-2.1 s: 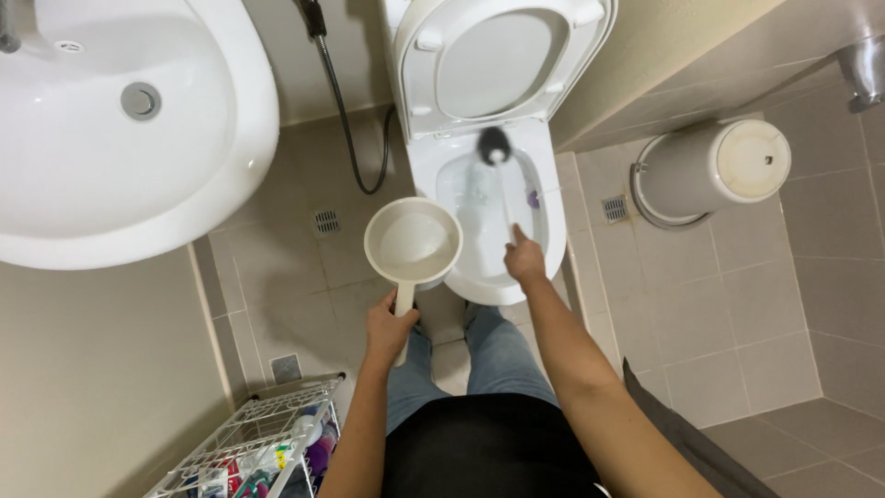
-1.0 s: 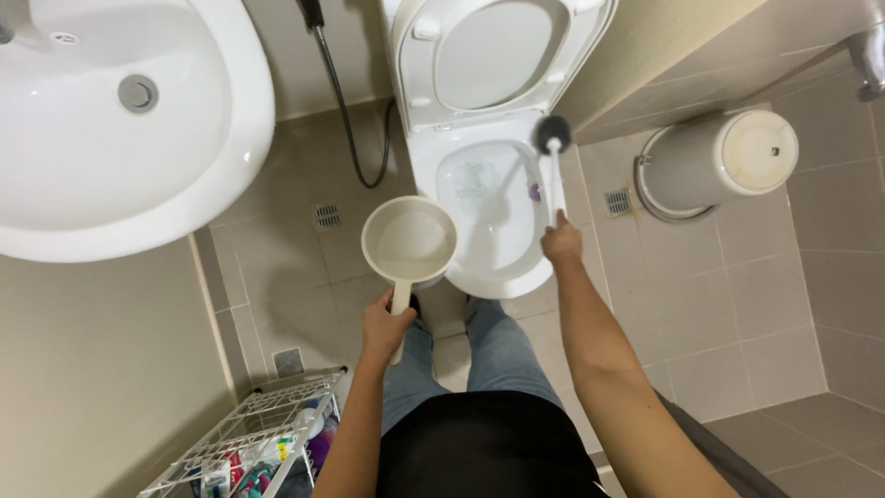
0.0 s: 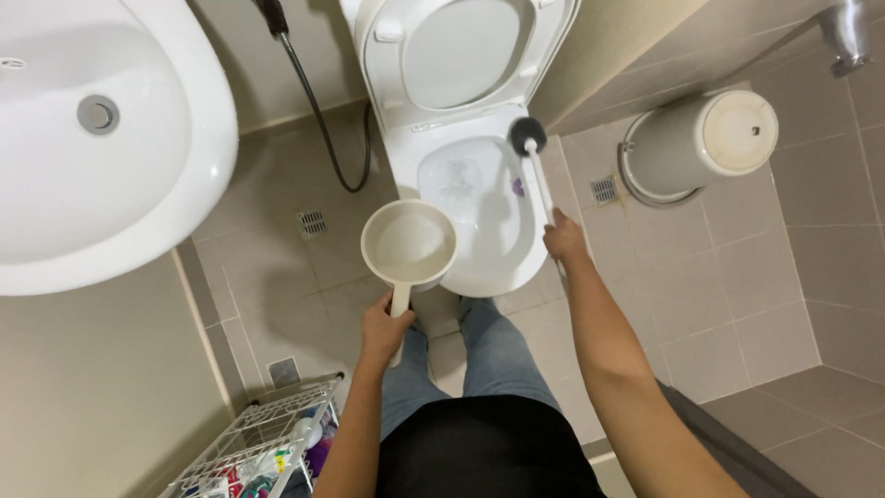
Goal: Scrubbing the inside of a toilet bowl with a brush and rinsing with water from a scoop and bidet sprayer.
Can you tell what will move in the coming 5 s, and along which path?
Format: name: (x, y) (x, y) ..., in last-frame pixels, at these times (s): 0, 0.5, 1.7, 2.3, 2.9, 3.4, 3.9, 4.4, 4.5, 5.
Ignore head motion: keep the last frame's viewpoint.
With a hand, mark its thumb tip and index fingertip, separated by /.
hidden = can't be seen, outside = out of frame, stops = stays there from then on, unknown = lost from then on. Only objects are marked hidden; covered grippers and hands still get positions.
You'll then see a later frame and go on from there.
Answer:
white toilet brush with dark bristles: (541, 183) (540, 203) (448, 202) (438, 231) (471, 278) (431, 243) (466, 284) (554, 311) (532, 328) (567, 338)
cream plastic water scoop: (408, 250) (415, 250) (371, 257) (353, 271) (352, 277) (370, 283) (401, 302) (424, 303) (432, 303) (467, 308)
left hand: (415, 313)/(394, 290) (418, 311)/(401, 289) (382, 320)/(362, 301) (363, 333)/(344, 313) (355, 342)/(339, 319) (373, 349)/(356, 327) (405, 366)/(386, 342) (427, 368)/(409, 342) (434, 368)/(416, 343) (465, 373)/(448, 346)
right hand: (545, 228)/(554, 212) (546, 256)/(553, 238) (475, 262)/(474, 235) (484, 288)/(471, 261) (498, 340)/(492, 314) (465, 308)/(457, 278) (500, 353)/(489, 322) (579, 385)/(574, 354) (564, 398)/(555, 366) (590, 414)/(586, 384)

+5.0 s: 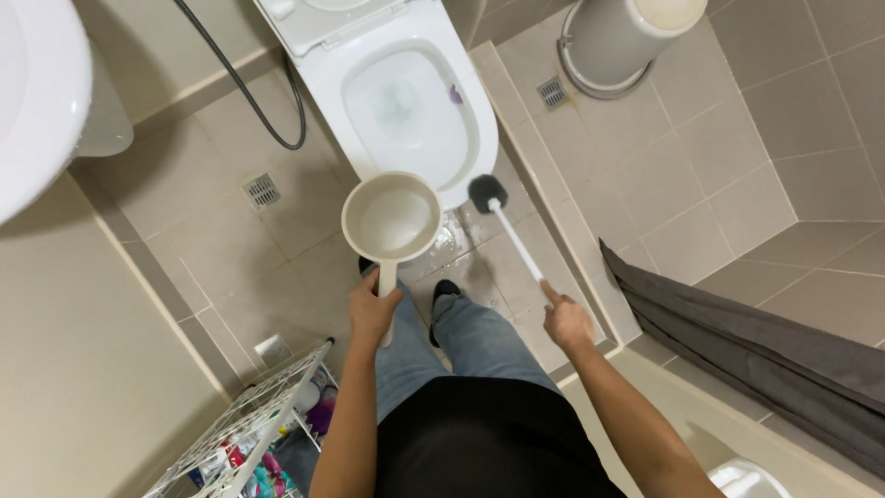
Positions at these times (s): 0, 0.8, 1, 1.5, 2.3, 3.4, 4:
white toilet brush with dark bristles: (516, 242) (510, 212) (505, 197) (505, 180) (466, 84) (423, 60) (428, 62)
cream plastic water scoop: (391, 224) (410, 209) (402, 196) (369, 175) (323, 156) (322, 156) (337, 157)
left hand: (400, 290)/(382, 269) (403, 272)/(389, 248) (390, 260)/(382, 234) (353, 240)/(345, 215) (328, 222)/(310, 205) (336, 217)/(316, 204) (349, 219)/(329, 205)
right hand: (549, 311)/(541, 283) (526, 283)/(524, 253) (515, 266)/(515, 236) (497, 238)/(507, 220) (469, 129)/(474, 114) (445, 110)/(446, 95) (464, 115)/(458, 111)

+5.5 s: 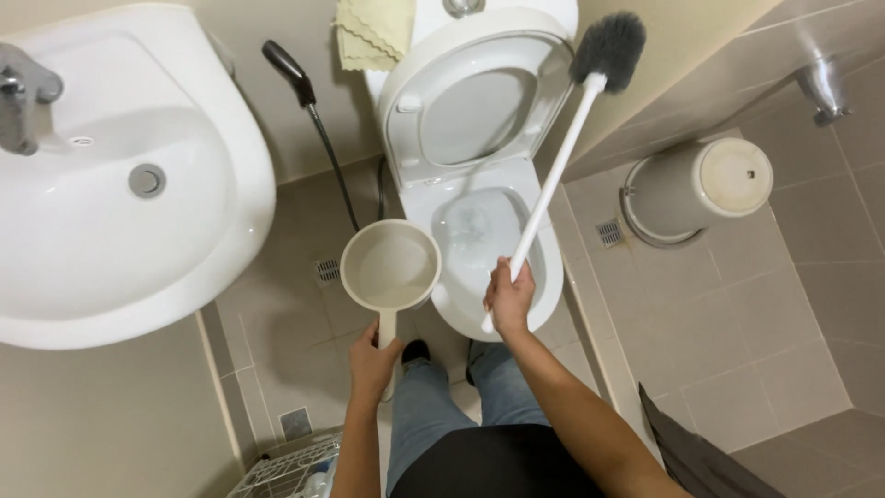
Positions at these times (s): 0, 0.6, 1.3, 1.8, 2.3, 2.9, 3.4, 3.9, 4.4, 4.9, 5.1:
white toilet brush with dark bristles: (561, 163) (614, 155) (644, 177) (612, 166) (590, 172) (550, 161) (545, 74) outside (473, 9) (473, 27) (475, 28)
cream plastic water scoop: (390, 273) (406, 264) (442, 235) (489, 26) outside outside outside stops
dark handheld bidet sprayer: (289, 72) (289, 72) (289, 72) (289, 72) (289, 72) (289, 72) (289, 72) (289, 72) (289, 72) (314, 103) (307, 98)
left hand: (403, 337)/(380, 317) (424, 333)/(397, 310) (453, 312)/(422, 283) (457, 156)/(440, 103) (470, 35)/(464, 3) (461, 70)/(452, 35) (449, 87)/(431, 40) (363, 112)/(339, 92) (350, 131)/(330, 132) (354, 132)/(329, 122) (354, 136)/(333, 122)
right hand: (504, 259)/(501, 266) (532, 267)/(533, 281) (574, 285)/(572, 301) (537, 273)/(540, 282) (517, 268)/(518, 278) (491, 257)/(492, 267) (472, 187)/(472, 196) (425, 113)/(429, 122) (371, 129)/(383, 135) (386, 158)/(394, 162) (389, 162)/(396, 166)

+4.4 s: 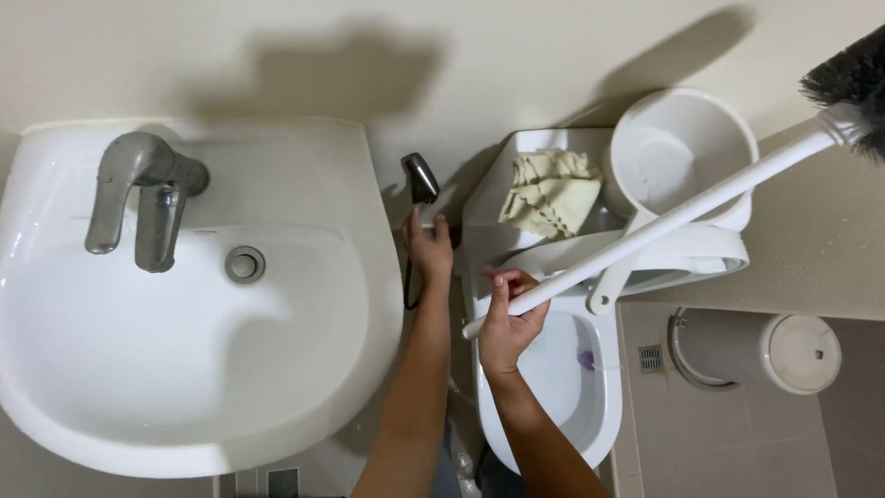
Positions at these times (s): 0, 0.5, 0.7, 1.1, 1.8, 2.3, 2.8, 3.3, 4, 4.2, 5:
white toilet brush with dark bristles: (698, 208) (676, 211) (685, 220) (848, 358) outside (831, 438) (831, 424) (814, 416) (815, 356) (800, 349) (853, 388)
dark handheld bidet sprayer: (422, 183) (424, 196) (431, 210) (504, 368) (628, 348) (680, 363) (679, 377) (640, 365) (714, 430) (716, 431) (751, 454)
left hand: (441, 215)/(416, 205) (439, 208)/(416, 191) (445, 224)/(428, 205) (502, 350)/(489, 355) (588, 314)/(573, 310) (626, 325)/(611, 319) (619, 332)/(607, 328) (589, 324)/(576, 321) (668, 384)/(628, 367) (664, 380)/(635, 364) (606, 246)/(615, 237)
right hand: (500, 276)/(515, 292) (501, 305)/(511, 315) (508, 319)/(516, 328) (583, 430)/(594, 445) outside (645, 495)/outside (648, 472)/(644, 483) (643, 467)/(638, 477) (631, 402)/(650, 422) (620, 390)/(645, 410) (647, 399)/(669, 423)

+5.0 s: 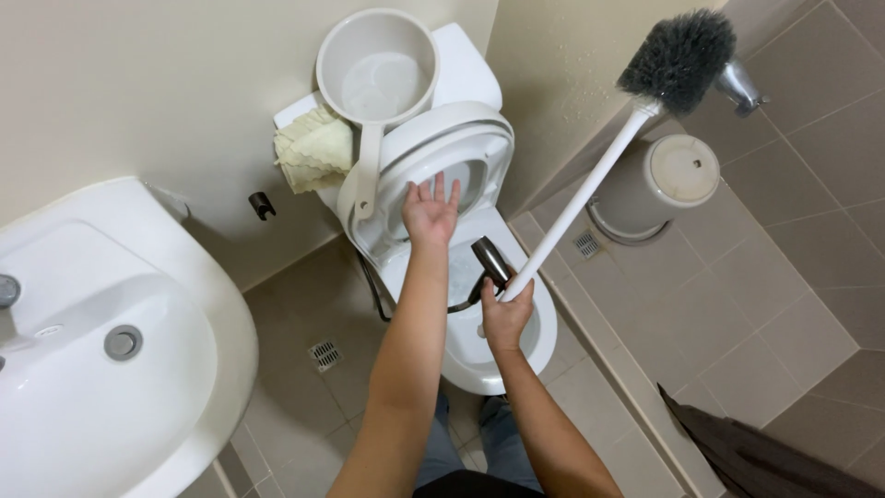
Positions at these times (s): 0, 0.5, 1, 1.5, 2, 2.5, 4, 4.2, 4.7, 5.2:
white toilet brush with dark bristles: (597, 177) (618, 186) (600, 192) (657, 276) (642, 303) (584, 283) (488, 336) (501, 342) (510, 365) (483, 356)
dark handheld bidet sprayer: (492, 264) (503, 270) (488, 294) (526, 367) (539, 388) (522, 378) (489, 380) (490, 378) (456, 385) (415, 401)
white toilet seat ring: (440, 184) (432, 192) (452, 232) (461, 273) (468, 289) (459, 294) stops
left hand: (409, 184)/(416, 173) (408, 204)/(382, 174) (436, 258)/(426, 239) (469, 336)/(467, 315) (498, 379)/(495, 366) (516, 389)/(507, 381) (492, 376)/(486, 386) (495, 374)/(486, 384) (457, 381)/(453, 390) (404, 396)/(424, 410)
right hand: (484, 275)/(506, 283) (497, 285)/(521, 290) (482, 310)/(507, 308) (514, 383)/(544, 383) (522, 397)/(550, 397) (508, 389)/(530, 386) (532, 401)/(539, 408) (537, 403)/(545, 412) (540, 429)/(552, 429) (515, 416)/(523, 422)

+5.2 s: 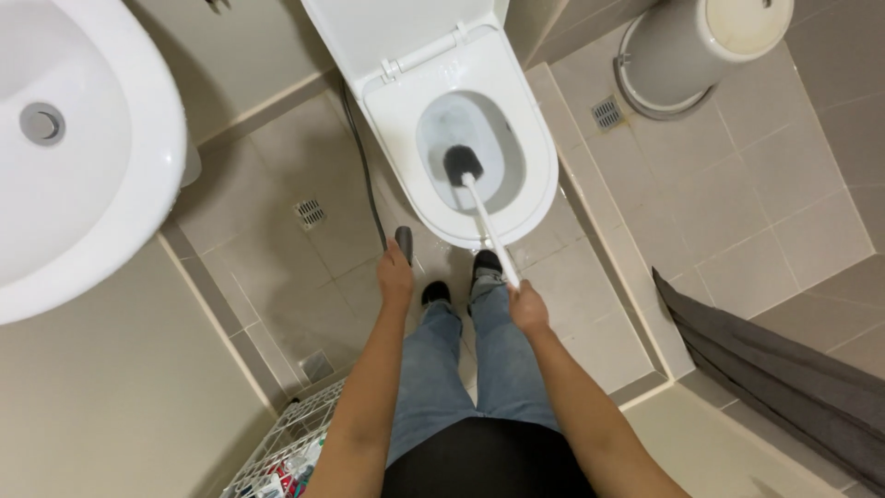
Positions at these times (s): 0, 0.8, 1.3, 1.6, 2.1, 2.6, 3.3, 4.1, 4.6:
white toilet brush with dark bristles: (485, 221) (448, 212) (483, 221) (521, 221) (567, 211) (479, 179) (361, 175) (335, 127) (328, 130)
dark handheld bidet sprayer: (402, 248) (388, 227) (452, 268) (485, 272) (504, 239) (406, 200) (276, 94) (259, 36) (251, 54)
left hand: (391, 239)/(412, 260) (372, 216)/(393, 243) (442, 253)/(445, 281) (481, 255)/(479, 282) (503, 229)/(496, 248) (421, 212)/(407, 204) (292, 112)/(272, 96) (273, 55)/(247, 27) (264, 68)/(235, 47)
right hand: (510, 285)/(518, 294) (480, 279)/(484, 281) (507, 295)/(511, 296) (534, 308)/(536, 307) (564, 296)/(566, 294) (512, 269)/(514, 265) (392, 228)/(395, 230) (360, 174)/(364, 176) (350, 170)/(355, 174)

